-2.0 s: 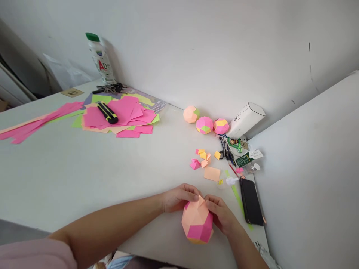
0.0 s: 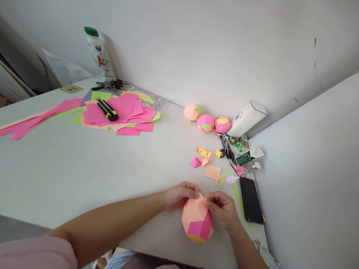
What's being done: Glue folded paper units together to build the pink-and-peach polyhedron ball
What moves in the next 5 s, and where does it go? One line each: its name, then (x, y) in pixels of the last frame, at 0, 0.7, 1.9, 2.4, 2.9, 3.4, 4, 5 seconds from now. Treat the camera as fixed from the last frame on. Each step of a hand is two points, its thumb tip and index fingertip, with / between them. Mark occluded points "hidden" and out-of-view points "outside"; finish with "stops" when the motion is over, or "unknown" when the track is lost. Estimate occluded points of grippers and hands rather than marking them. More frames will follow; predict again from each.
pink-and-peach paper polyhedron ball: (197, 220) (196, 221) (201, 226) (209, 199) (207, 191) (208, 192) (211, 195) (202, 223)
left hand: (201, 196)/(197, 199) (201, 197)/(198, 200) (202, 206)/(200, 208) (203, 185)/(216, 192) (204, 191)/(212, 180) (204, 189)/(213, 183) (205, 191)/(214, 185) (201, 209)/(210, 191)
right hand: (206, 203)/(205, 200) (207, 203)/(207, 201) (203, 205)/(205, 203) (223, 198)/(224, 196) (215, 201)/(216, 197) (218, 196)/(214, 192) (217, 195)/(213, 191) (220, 201)/(209, 195)

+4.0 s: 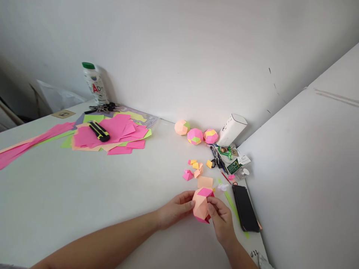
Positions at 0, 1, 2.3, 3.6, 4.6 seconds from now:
pink-and-peach paper polyhedron ball: (203, 205) (195, 235) (196, 226) (191, 225) (190, 230)
small clear glue bottle: (220, 188) (220, 188) (220, 188) (224, 191) (215, 200)
peach folded paper unit: (198, 172) (198, 172) (200, 170) (200, 179) (200, 179)
left hand: (196, 201)/(204, 194) (193, 220)/(201, 201) (194, 203)/(186, 210) (192, 198)/(193, 203) (195, 202)/(195, 210)
right hand: (208, 204)/(205, 201) (211, 209)/(200, 205) (203, 186)/(197, 180) (226, 194)/(228, 191) (218, 201)/(215, 192)

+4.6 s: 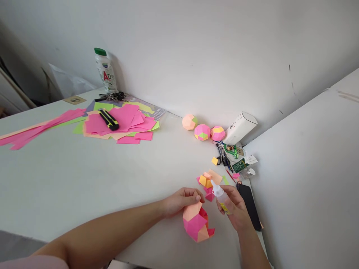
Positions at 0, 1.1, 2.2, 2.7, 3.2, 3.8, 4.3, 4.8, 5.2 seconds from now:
small clear glue bottle: (222, 197) (224, 202) (224, 205) (224, 205) (225, 207) (225, 207) (225, 206) (225, 206) (225, 203)
left hand: (202, 197)/(201, 205) (202, 194)/(204, 204) (202, 194)/(204, 204) (198, 208)/(193, 209) stops
right hand: (225, 199)/(222, 189) (229, 208)/(223, 196) (229, 218)/(223, 198) (231, 216)/(224, 199) (233, 219)/(225, 200) (231, 220)/(223, 200) (231, 218)/(225, 200) (231, 219)/(225, 200) (233, 213)/(224, 197)

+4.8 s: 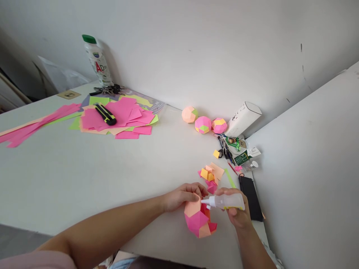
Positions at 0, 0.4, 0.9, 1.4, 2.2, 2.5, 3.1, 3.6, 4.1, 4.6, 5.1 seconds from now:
small clear glue bottle: (227, 201) (227, 198) (227, 195) (228, 196) (229, 203) (229, 205) (232, 189) (227, 182) (231, 182) stops
right hand: (233, 213)/(227, 194) (235, 207)/(226, 190) (237, 200)/(226, 184) (232, 201)/(228, 186) (230, 213)/(230, 201) (231, 216)/(230, 202) (235, 196)/(235, 186) (223, 181)/(229, 173) (224, 181)/(235, 175) (213, 190)/(209, 185) (212, 189)/(208, 190)

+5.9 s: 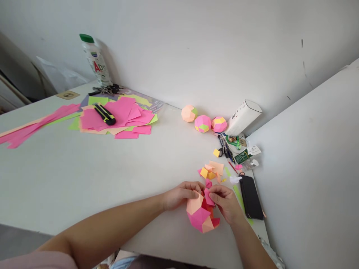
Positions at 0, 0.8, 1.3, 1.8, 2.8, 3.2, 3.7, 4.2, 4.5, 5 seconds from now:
pink folded paper unit: (209, 197) (207, 199) (205, 201) (205, 205) (205, 206) (206, 206) (206, 208) (205, 193) stops
left hand: (199, 197)/(198, 198) (200, 197)/(198, 198) (200, 199)/(194, 198) (200, 201)/(193, 200) (202, 201)/(196, 202) (203, 202)/(195, 202) (204, 204)/(196, 205) (202, 188)/(206, 192) (203, 187)/(203, 193) (204, 196)/(206, 195)
right hand: (210, 195)/(210, 193) (208, 196)/(209, 194) (206, 197)/(208, 197) (205, 200)/(207, 200) (206, 199)/(207, 201) (205, 200)/(207, 202) (204, 204)/(207, 205) (212, 195)/(209, 187) (208, 196)/(204, 196) (209, 196)/(207, 203)

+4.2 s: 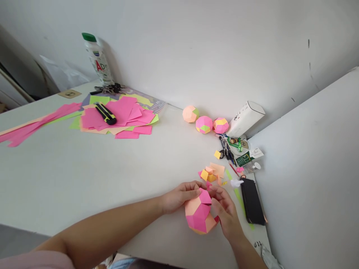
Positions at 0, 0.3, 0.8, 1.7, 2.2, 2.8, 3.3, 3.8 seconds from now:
pink-and-peach paper polyhedron ball: (200, 212) (200, 212) (199, 213) (200, 220) (202, 209) (201, 214) (202, 208) (202, 209)
small clear glue bottle: (233, 183) (233, 183) (233, 183) (233, 183) (233, 183) (220, 186) (233, 198) (228, 201)
pink folded paper unit: (205, 197) (204, 196) (203, 197) (201, 202) (197, 190) stops
left hand: (202, 191)/(206, 195) (203, 190)/(203, 196) (204, 199)/(206, 199) (203, 210)/(203, 207) (202, 195)/(203, 195) (202, 196)/(203, 198) (202, 191)/(205, 194) (202, 193)/(205, 195)
right hand: (212, 198)/(209, 190) (208, 200)/(204, 200) (209, 199)/(207, 207) (207, 207)/(210, 214) (240, 189)/(246, 185) (217, 191)/(224, 176) (232, 201)/(234, 192) (226, 201)/(231, 195)

